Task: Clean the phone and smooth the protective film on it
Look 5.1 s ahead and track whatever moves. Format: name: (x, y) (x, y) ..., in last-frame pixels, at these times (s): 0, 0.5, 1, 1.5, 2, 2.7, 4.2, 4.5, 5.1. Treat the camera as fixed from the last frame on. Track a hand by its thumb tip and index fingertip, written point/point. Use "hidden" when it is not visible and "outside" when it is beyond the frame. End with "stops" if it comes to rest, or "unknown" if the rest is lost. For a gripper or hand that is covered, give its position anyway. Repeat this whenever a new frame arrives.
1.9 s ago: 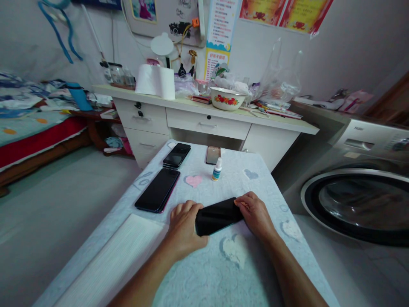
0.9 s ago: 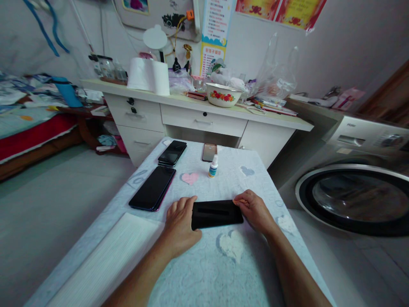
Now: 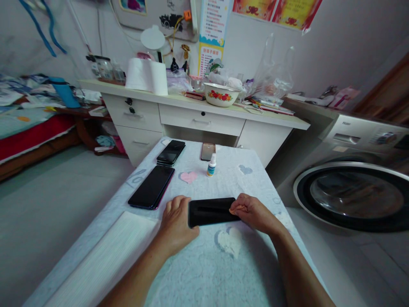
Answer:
small orange wiping cloth: (232, 211) (226, 198) (231, 198) (216, 199) (212, 199) hidden (189, 213) (190, 205) (194, 213)
left hand: (193, 225)/(192, 201) (193, 226)/(193, 203) (194, 226)/(193, 203) (193, 226)/(193, 203) (191, 225)/(189, 206) (191, 225)/(190, 206) (187, 225)/(187, 194) (187, 225)/(187, 195) (184, 228)/(190, 201)
right hand: (235, 211)/(232, 212) (229, 198)/(224, 199) (234, 198)/(229, 199) (218, 199)/(214, 201) (215, 199)/(212, 202) (200, 199)/(196, 203) (194, 213)/(188, 216) (194, 208)/(189, 211) (199, 213)/(192, 216)

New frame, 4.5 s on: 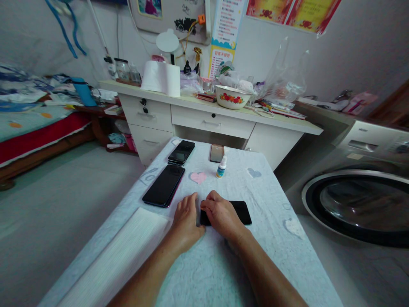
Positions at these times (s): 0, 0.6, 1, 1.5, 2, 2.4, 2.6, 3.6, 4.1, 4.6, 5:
small orange wiping cloth: (203, 206) (206, 213) (212, 206) (217, 204) (216, 218) (218, 211) (212, 219) (220, 212) (241, 206) (220, 208) (243, 206)
left hand: (199, 225)/(199, 196) (196, 228)/(202, 202) (205, 226)/(204, 202) (206, 226)/(207, 203) stops
right hand: (206, 209)/(201, 211) (211, 214)/(204, 217) (214, 206)/(209, 208) (220, 203)/(215, 206) (220, 217)/(214, 222) (222, 211)/(216, 214) (216, 220)/(210, 223) (225, 213)/(219, 214) (242, 205)/(239, 206) (224, 208)/(219, 208) (246, 206)/(242, 206)

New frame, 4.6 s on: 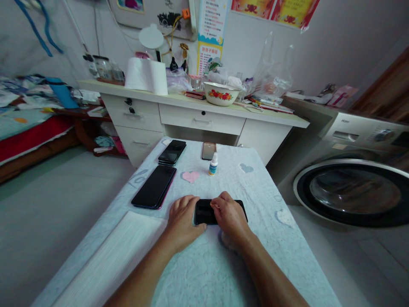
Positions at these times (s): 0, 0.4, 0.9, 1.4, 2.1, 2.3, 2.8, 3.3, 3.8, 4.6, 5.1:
small orange wiping cloth: (212, 205) (235, 201) (225, 208) (226, 210) (209, 218) (219, 216) (220, 216) (226, 212) (221, 214) (216, 219) (235, 213)
left hand: (201, 224)/(201, 201) (200, 223)/(201, 200) (200, 224)/(200, 200) (199, 224)/(201, 201) (199, 224)/(200, 200) (199, 224)/(200, 200) (198, 225)/(200, 200) (198, 230)/(200, 203) (204, 227)/(210, 200) (200, 222)/(208, 197) (199, 221)/(208, 197)
right hand: (216, 205)/(211, 205) (237, 201)/(234, 202) (228, 209)/(224, 209) (229, 212)/(225, 211) (213, 221)/(209, 220) (223, 219)/(219, 218) (225, 218)/(220, 218) (230, 215)/(226, 213) (225, 217)/(221, 215) (223, 222)/(217, 221) (239, 216)/(234, 215)

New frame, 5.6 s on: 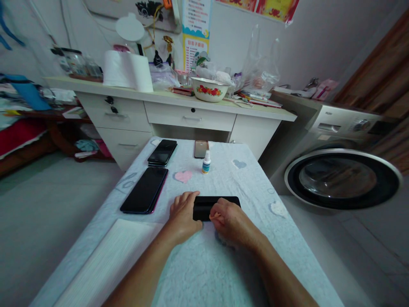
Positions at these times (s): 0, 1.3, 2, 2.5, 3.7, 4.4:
small orange wiping cloth: (213, 216) (200, 220) (213, 216) (221, 210) (221, 209) (213, 212)
long white folded sheet: (107, 264) (107, 264) (107, 264) (107, 264) (97, 287) (85, 294)
left hand: (197, 222)/(200, 194) (183, 192)/(190, 187) (181, 191)/(185, 187) (184, 194)/(189, 191) (141, 240)/(161, 226) (135, 241)/(159, 225)
right hand: (217, 218)/(212, 219) (205, 223)/(198, 223) (220, 219)/(213, 219) (227, 213)/(221, 212) (225, 212)/(220, 211) (217, 215)/(211, 213)

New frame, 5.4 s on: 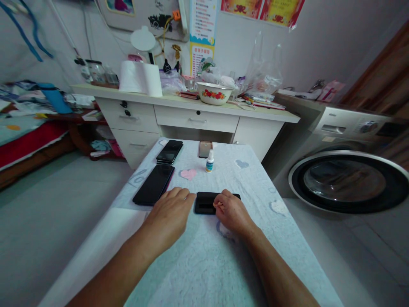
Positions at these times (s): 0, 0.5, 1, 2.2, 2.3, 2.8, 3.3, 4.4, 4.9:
small orange wiping cloth: (216, 205) (228, 198) (216, 200) (241, 187) (241, 186) (235, 188) (234, 192) (233, 189) (208, 196)
left hand: (182, 208)/(195, 203) (198, 188)/(202, 188) (196, 187)/(201, 188) (206, 211)/(209, 191) (206, 209)/(210, 190) (208, 206)/(213, 189) (212, 208)/(212, 190) (200, 199)/(201, 197) (201, 201)/(201, 199)
right hand: (220, 207)/(215, 206) (231, 199)/(227, 198) (219, 202)/(215, 201) (242, 189)/(238, 187) (242, 189)/(238, 186) (239, 192)/(233, 187) (238, 194)/(231, 192) (236, 192)/(231, 188) (213, 199)/(205, 194)

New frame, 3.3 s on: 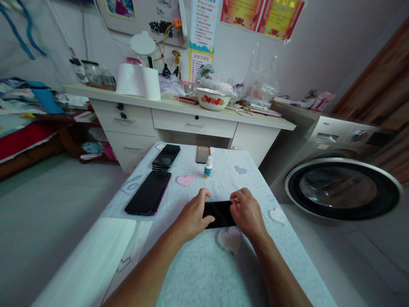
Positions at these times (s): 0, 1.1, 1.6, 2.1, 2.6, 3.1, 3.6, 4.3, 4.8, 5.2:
black smartphone with blue edge: (219, 214) (217, 208) (221, 207) (222, 208) (221, 207) (218, 201) (224, 199) (221, 202) (222, 202) (225, 201)
small orange wiping cloth: (233, 200) (232, 197) (206, 206) (209, 205) (221, 201) (228, 192) (210, 197) (224, 196) (228, 195) (227, 195)
left hand: (210, 218)/(210, 199) (198, 209)/(199, 206) (199, 211)/(199, 209) (201, 212)/(200, 209) (206, 208)/(204, 206) (203, 200)/(201, 198) (205, 203)/(203, 202) (207, 204)/(205, 204) (208, 204)/(208, 204) (210, 203)/(211, 202)
right hand: (237, 203)/(230, 201) (235, 201)/(230, 197) (212, 209)/(203, 203) (215, 212)/(206, 205) (225, 206)/(218, 200) (230, 194)/(224, 193) (214, 202)/(207, 198) (228, 200)/(220, 195) (231, 198)/(225, 193) (232, 199)/(224, 194)

